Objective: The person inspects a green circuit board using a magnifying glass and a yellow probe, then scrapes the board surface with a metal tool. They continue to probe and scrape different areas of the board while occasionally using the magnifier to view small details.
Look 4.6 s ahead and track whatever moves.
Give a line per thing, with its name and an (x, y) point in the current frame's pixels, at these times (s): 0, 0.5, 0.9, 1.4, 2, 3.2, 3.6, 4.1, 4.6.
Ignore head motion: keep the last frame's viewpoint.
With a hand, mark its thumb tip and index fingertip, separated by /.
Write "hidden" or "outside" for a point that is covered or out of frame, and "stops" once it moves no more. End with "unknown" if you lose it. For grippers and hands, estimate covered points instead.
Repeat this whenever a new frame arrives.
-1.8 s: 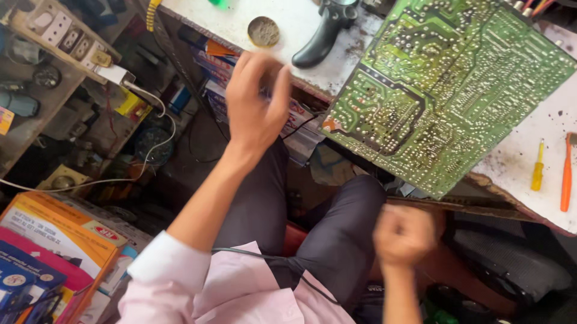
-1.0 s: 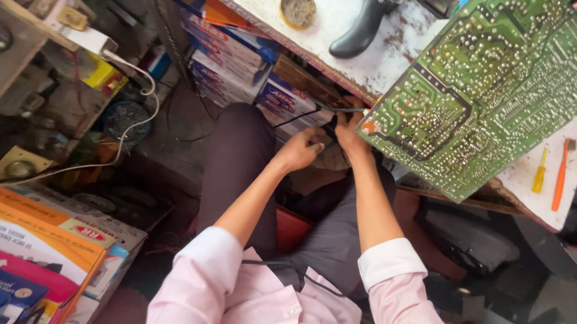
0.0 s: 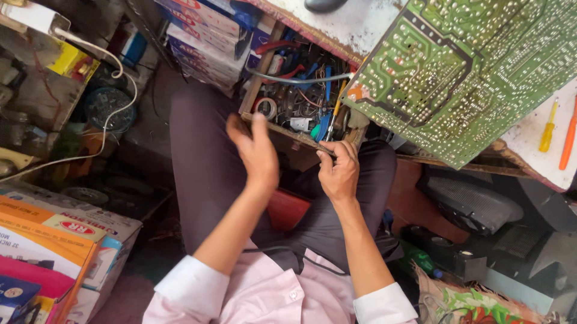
yellow soldering iron: outside outside outside outside outside (242, 98) (466, 213) (437, 188) (412, 183)
flat metal file: hidden hidden hidden hidden (352, 159) (370, 186) (456, 254) (444, 249) (476, 189)
wooden tool drawer: (305, 92) (307, 106) (308, 107) (302, 111) (298, 78) hidden hidden hidden hidden
left hand: (252, 98)/(227, 95) (293, 141)/(297, 145) (297, 145)/(298, 144) (303, 147)/(311, 140) (317, 60)/(323, 61) (234, 136)/(222, 116) (440, 226)/(443, 207) (419, 199)/(418, 184) (402, 190)/(397, 179)
right hand: (319, 146)/(320, 140) (313, 169)/(314, 162) (315, 172)/(312, 161) (294, 59)/(310, 63) (351, 175)/(352, 165) (373, 183)/(358, 177) (458, 261)/(446, 249) (450, 258)/(439, 239) (467, 200)/(482, 185)

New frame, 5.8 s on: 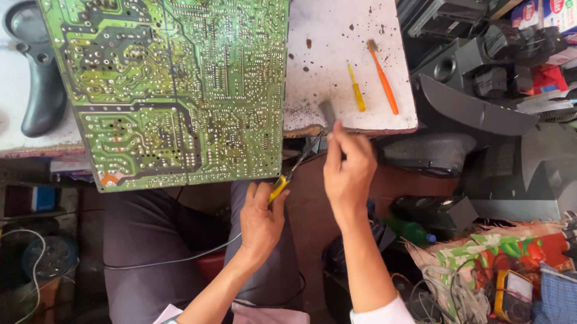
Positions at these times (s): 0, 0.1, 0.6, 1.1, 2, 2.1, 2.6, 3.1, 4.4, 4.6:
flat metal file: (332, 123) (346, 122) (348, 124) (341, 133) (329, 150) (329, 144) (329, 125) (337, 114) (334, 127) (328, 135)
left hand: (284, 191)/(274, 192) (284, 191)/(275, 190) (281, 185)/(276, 179) (287, 189)/(276, 187) (293, 189)/(274, 199) (295, 190)/(274, 200) (296, 189)/(270, 201) (291, 185)/(267, 197) (282, 182)/(278, 174) (281, 182)/(278, 175)
right hand: (333, 138)/(335, 125) (344, 136)/(351, 123) (347, 138)/(353, 127) (342, 150)/(345, 139) (332, 164)/(336, 151) (329, 156)/(334, 143) (329, 141)/(335, 127) (337, 130)/(340, 120) (337, 141)/(340, 134) (330, 148)/(334, 138)

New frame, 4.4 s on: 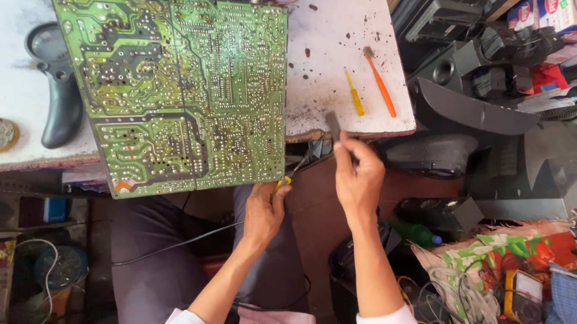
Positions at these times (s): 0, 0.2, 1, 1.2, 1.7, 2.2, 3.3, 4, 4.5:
yellow soldering iron: (285, 181) (285, 181) (283, 184) (283, 184) (282, 183) (285, 183) (286, 192) stops
flat metal file: (335, 131) (330, 139) (328, 136) (327, 131) (327, 137) (337, 161) (329, 151) (329, 143) (327, 127)
left hand: (286, 186)/(282, 179) (285, 187)/(282, 180) (285, 187)/(280, 181) (285, 189)/(280, 183) (286, 187)/(279, 185) (284, 187)/(280, 192) (277, 189)/(286, 209) stops
right hand: (338, 145)/(342, 138) (332, 152)/(335, 142) (330, 147)/(332, 139) (327, 149)/(328, 149) (328, 149)/(330, 149) (336, 172)/(339, 163) (334, 156)/(338, 145) (333, 154)/(335, 149) (330, 146)/(333, 137)

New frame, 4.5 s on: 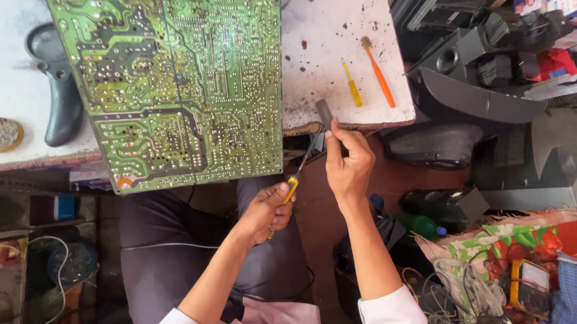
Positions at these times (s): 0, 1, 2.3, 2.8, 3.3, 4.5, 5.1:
flat metal file: (326, 119) (329, 142) (342, 118) (327, 139) (327, 134) (340, 143) (325, 131)
left hand: (285, 183)/(290, 199) (285, 180)/(279, 179) (289, 180)/(278, 183) (289, 180)/(277, 183) (289, 183)/(280, 188) (280, 177)/(285, 200) (278, 176)/(288, 200)
right hand: (330, 138)/(333, 129) (331, 151)/(334, 142) (342, 132)/(348, 123) (331, 151)/(335, 141) (329, 146)/(335, 135) (340, 156)/(345, 145) (327, 144)/(329, 135)

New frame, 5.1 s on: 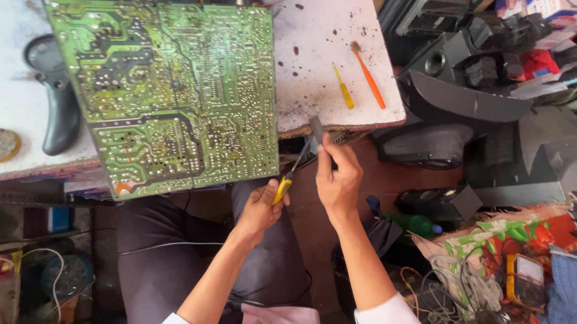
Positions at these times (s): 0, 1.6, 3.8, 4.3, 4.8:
yellow soldering iron: (285, 184) (268, 223) (426, 218) (478, 270) hidden
flat metal file: (318, 133) (359, 61) (359, 66) stops
left hand: (274, 179)/(285, 203) (269, 237)/(269, 232) outside (224, 182)/(232, 169) (279, 234)/(283, 219)
right hand: (321, 145)/(323, 137) (362, 72)/(365, 56) (443, 234)/(437, 223) (508, 298)/(483, 277) outside

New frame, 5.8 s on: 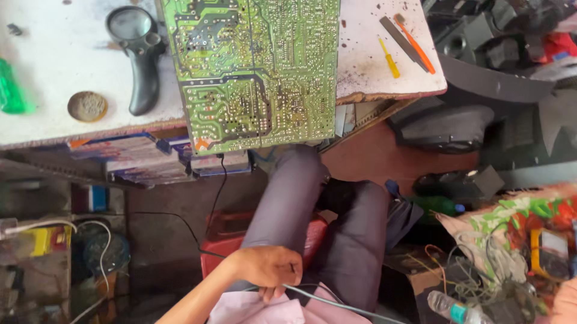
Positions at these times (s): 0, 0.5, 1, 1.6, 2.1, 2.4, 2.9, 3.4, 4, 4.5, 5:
yellow soldering iron: hidden hidden hidden (447, 167) (411, 142) (433, 138) (395, 132) (241, 123) (131, 101) (148, 94) (276, 59)
left hand: (297, 280)/(295, 284) (320, 276)/(326, 258) (306, 137)/(333, 142) (262, 187)/(263, 177) (263, 188)/(261, 177) (273, 191)/(270, 192) (152, 121)/(143, 130) (189, 178)/(185, 182) (194, 222)/(191, 220) (196, 213)/(192, 212) (173, 85)/(160, 59)
right hand: outside/(562, 264) outside/(550, 297) outside/(559, 308) (481, 173)/(456, 161) (432, 146)/(414, 141) (454, 139)/(438, 132) (414, 136)/(404, 130) (250, 130)/(245, 111) (123, 95)/(128, 98) (157, 88)/(158, 90) (285, 57)/(284, 48)

